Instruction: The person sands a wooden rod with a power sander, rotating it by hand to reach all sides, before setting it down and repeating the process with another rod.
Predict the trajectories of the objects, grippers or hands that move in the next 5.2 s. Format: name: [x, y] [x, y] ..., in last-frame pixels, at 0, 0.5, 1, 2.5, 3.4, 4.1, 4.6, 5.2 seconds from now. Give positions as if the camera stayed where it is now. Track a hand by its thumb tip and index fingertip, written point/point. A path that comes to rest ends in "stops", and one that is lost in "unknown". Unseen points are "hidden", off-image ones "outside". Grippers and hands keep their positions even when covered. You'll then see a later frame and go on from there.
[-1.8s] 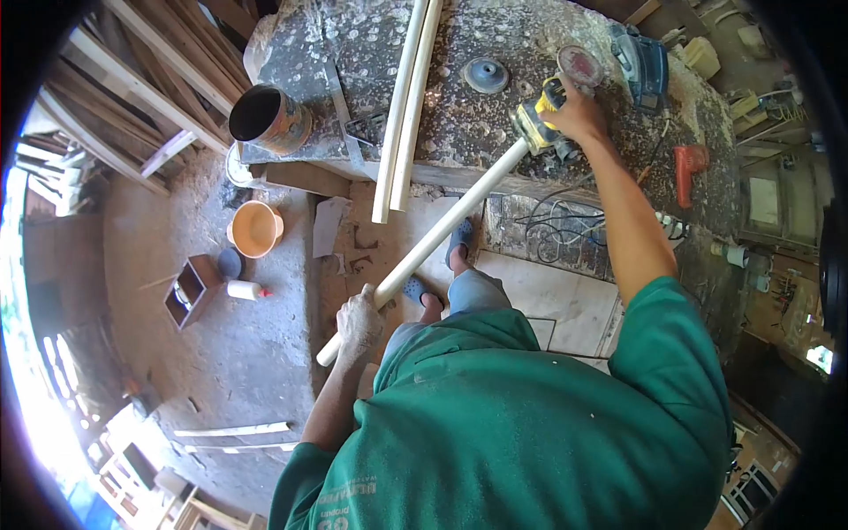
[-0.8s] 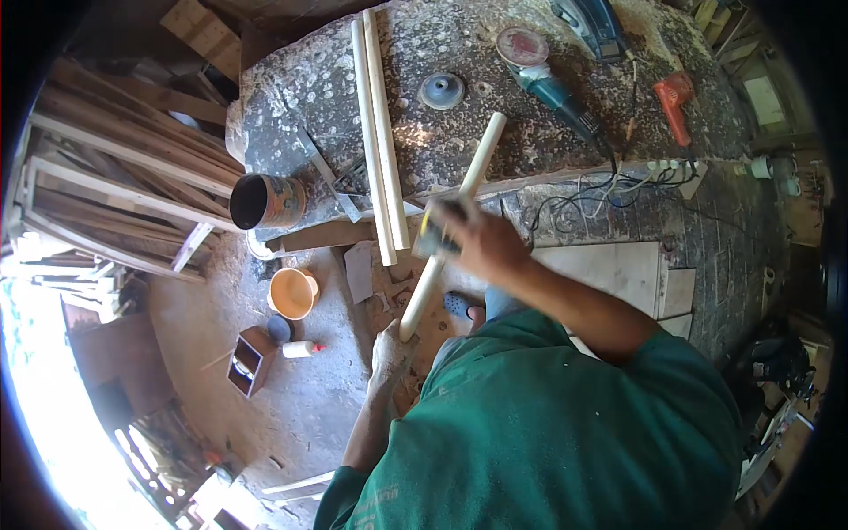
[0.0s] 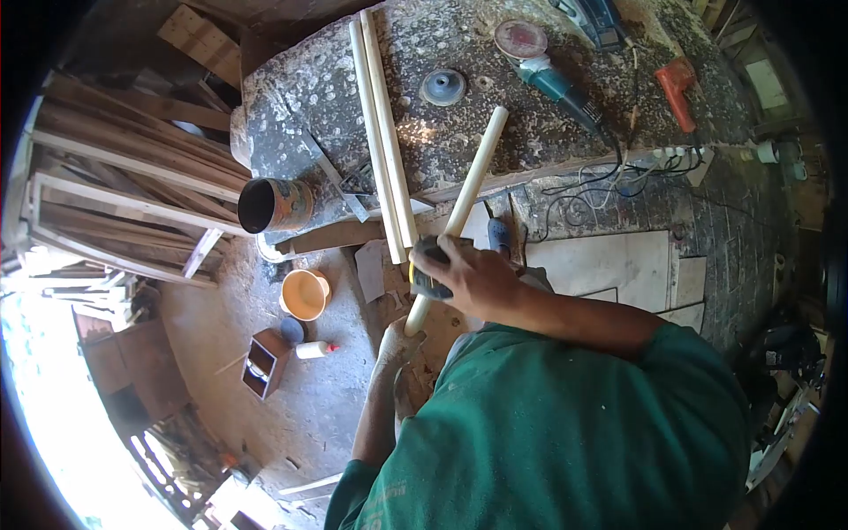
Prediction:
yellow and black power sander: [432, 269] [492, 128] [476, 162] [467, 154] [475, 106] [469, 129] [438, 252] [444, 189]
left hand: [424, 335]/[417, 325] [429, 337]/[421, 332] [432, 336]/[426, 334] [433, 337]/[421, 336] [442, 342]/[431, 343] [441, 339]/[427, 339] [431, 334]/[424, 333] [422, 331]/[414, 324]
right hand: [440, 288]/[414, 253] [486, 134]/[494, 86] [469, 174]/[473, 122] [461, 170]/[470, 127] [472, 111]/[470, 62] [464, 135]/[462, 86] [449, 273]/[426, 241] [448, 198]/[436, 162]

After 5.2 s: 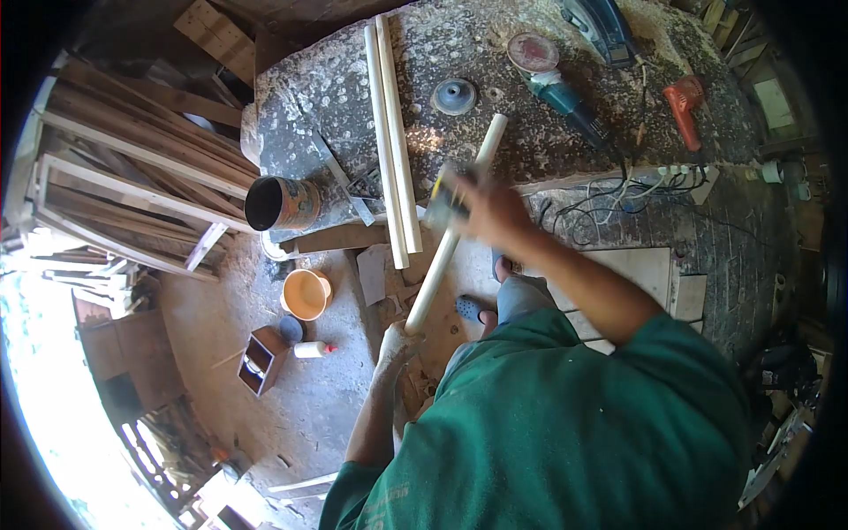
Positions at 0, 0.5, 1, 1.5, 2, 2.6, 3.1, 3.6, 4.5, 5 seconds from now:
yellow and black power sander: [450, 197] [494, 130] [426, 284] [489, 143] [464, 191] [425, 278] [480, 148] [475, 186] [507, 138] [443, 270]
left hand: [421, 336]/[414, 329] [413, 339]/[400, 328] [410, 336]/[397, 322] [413, 333]/[399, 328] [410, 331]/[399, 327] [417, 335]/[406, 328] [412, 333]/[399, 331] [426, 335]/[412, 335] [427, 334]/[412, 333] [429, 324]/[425, 338]
right hand: [454, 207]/[444, 171] [495, 133]/[496, 85] [434, 304]/[416, 265] [493, 145]/[494, 94] [471, 200]/[465, 147] [431, 294]/[411, 257] [480, 151]/[481, 103] [473, 193]/[472, 143] [507, 144]/[512, 95] [439, 292]/[427, 246]

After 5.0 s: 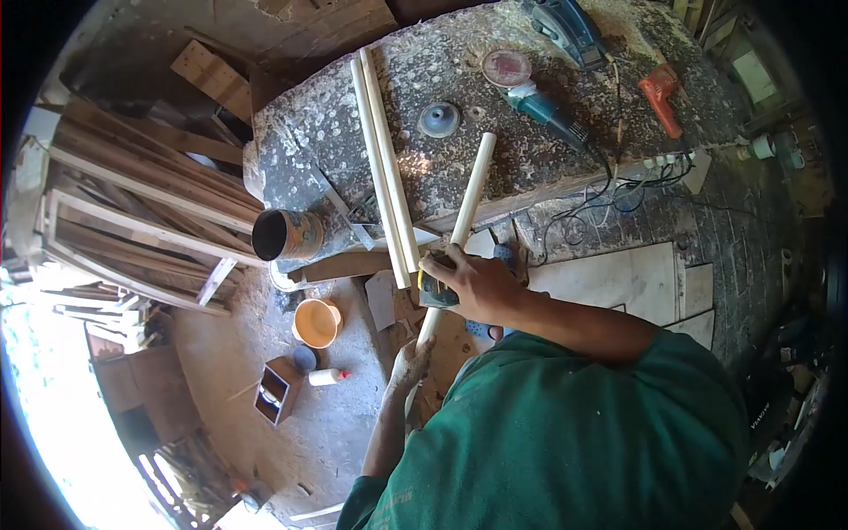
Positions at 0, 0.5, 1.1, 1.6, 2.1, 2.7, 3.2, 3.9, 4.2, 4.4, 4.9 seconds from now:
yellow and black power sander: [437, 281] [475, 143] [487, 134] [448, 210] [471, 149] [463, 149] [424, 269] [447, 162] [428, 271] [459, 200] [443, 221]
pale wooden rod: [447, 272] [444, 277] [448, 277] [446, 284] [448, 282] [436, 280] [439, 291] stops
left hand: [433, 337]/[431, 352] [428, 339]/[426, 360] [429, 337]/[432, 362] [431, 341]/[428, 359] [445, 352]/[436, 358] [420, 350]/[404, 347] [427, 350]/[414, 346] [420, 349]/[404, 342] [429, 349]/[416, 344] [434, 350]/[421, 346] [426, 343]/[426, 355]
right hand: [436, 302]/[420, 260] [476, 150]/[478, 102] [486, 133]/[489, 91] [456, 224]/[440, 175] [475, 154]/[465, 108] [467, 153]/[453, 107] [436, 283]/[412, 243] [444, 169]/[426, 128] [436, 284]/[409, 246] [458, 214]/[447, 164] [434, 238]/[432, 187]

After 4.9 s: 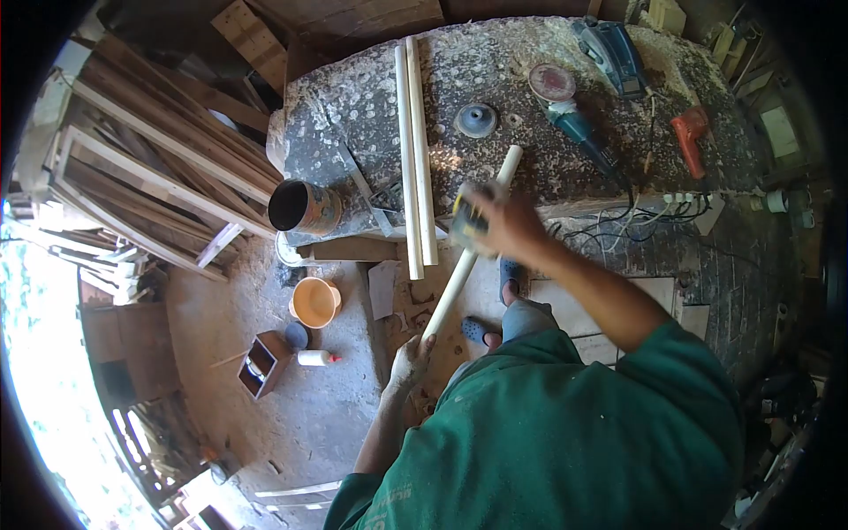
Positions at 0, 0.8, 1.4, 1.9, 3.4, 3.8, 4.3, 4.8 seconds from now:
yellow and black power sander: [473, 219] [477, 194] [477, 196] [460, 226] [489, 222] [458, 262] [565, 279] [630, 293]
pale wooden rod: [450, 290] [450, 290] [454, 298] [449, 308] [456, 299] [453, 297] [443, 259] [221, 221]
left hand: [432, 337]/[428, 350] [440, 346]/[435, 349] [445, 352]/[439, 343] [444, 354]/[433, 346] [446, 350]/[439, 341] [439, 345]/[426, 339] [431, 338]/[428, 329] [211, 252]/[225, 255]
right hand: [461, 234]/[467, 184] [472, 202]/[472, 152] [479, 200]/[473, 152] [468, 229]/[456, 183] [498, 225]/[493, 175] [463, 269]/[447, 215] [567, 294]/[586, 257] [618, 304]/[648, 274]

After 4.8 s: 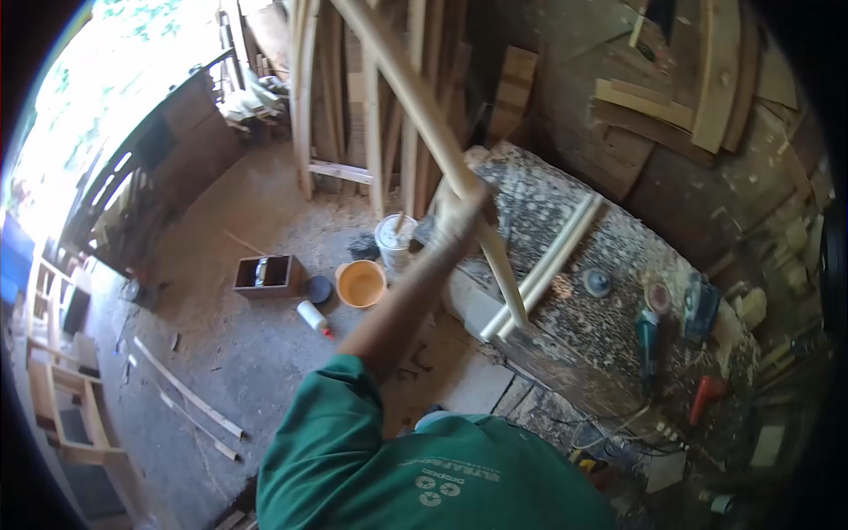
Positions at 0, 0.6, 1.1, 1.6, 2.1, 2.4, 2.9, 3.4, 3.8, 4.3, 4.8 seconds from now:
yellow and black power sander: [591, 469] hidden hidden hidden hidden hidden hidden [581, 469] [606, 410] [515, 348] [598, 309]
pale wooden rod: [457, 172] [575, 183] [627, 208] [617, 241] [522, 230] [502, 223] stops
pale wooden rod: [554, 269] [554, 269] [554, 269] [554, 269] [554, 269] [554, 269] [560, 258] [546, 304] [515, 355] [495, 362] [491, 362]
left hand: [491, 187]/[488, 197] [621, 195]/[607, 195] [695, 111]/[681, 118] [589, 302]/[580, 294] [517, 260]/[504, 260] [487, 261]/[481, 247] [527, 308]/[529, 289] [502, 360]/[494, 351] [442, 393]/[440, 382] [424, 390]/[421, 381] [425, 394]/[420, 384]
right hand: [578, 471]/[612, 465] [577, 477]/[594, 477] [570, 496]/[574, 500] [570, 504]/[575, 509] [565, 500]/[572, 506] [564, 497]/[573, 503] [575, 485]/[587, 492] [583, 472]/[608, 466] [604, 415]/[632, 399] [512, 360]/[516, 331] [599, 308]/[614, 286]

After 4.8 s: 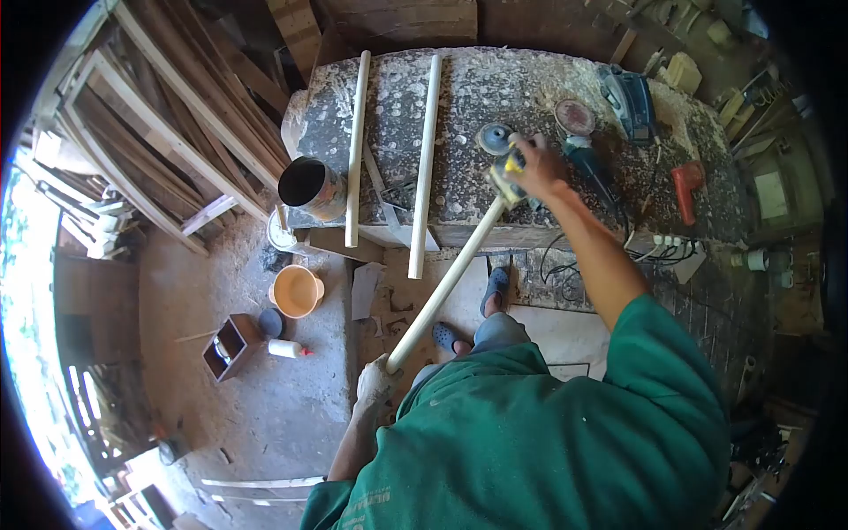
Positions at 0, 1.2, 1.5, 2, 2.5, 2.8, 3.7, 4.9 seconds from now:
yellow and black power sander: [510, 175] [493, 133] [510, 185] [512, 194] [500, 202] [502, 191] [514, 168] [492, 185]
left hand: [401, 371]/[392, 363] [399, 377]/[395, 368] [400, 369]/[395, 363] [402, 368]/[396, 363] [409, 377]/[403, 372] [410, 376]/[406, 371] [398, 366]/[389, 363] [411, 380]/[405, 380]
right hand: [511, 174]/[513, 139] [502, 137]/[499, 96] [511, 188]/[518, 144] [513, 205]/[528, 157] [500, 211]/[518, 169] [500, 192]/[520, 153] [517, 168]/[524, 128] [496, 189]/[500, 146]

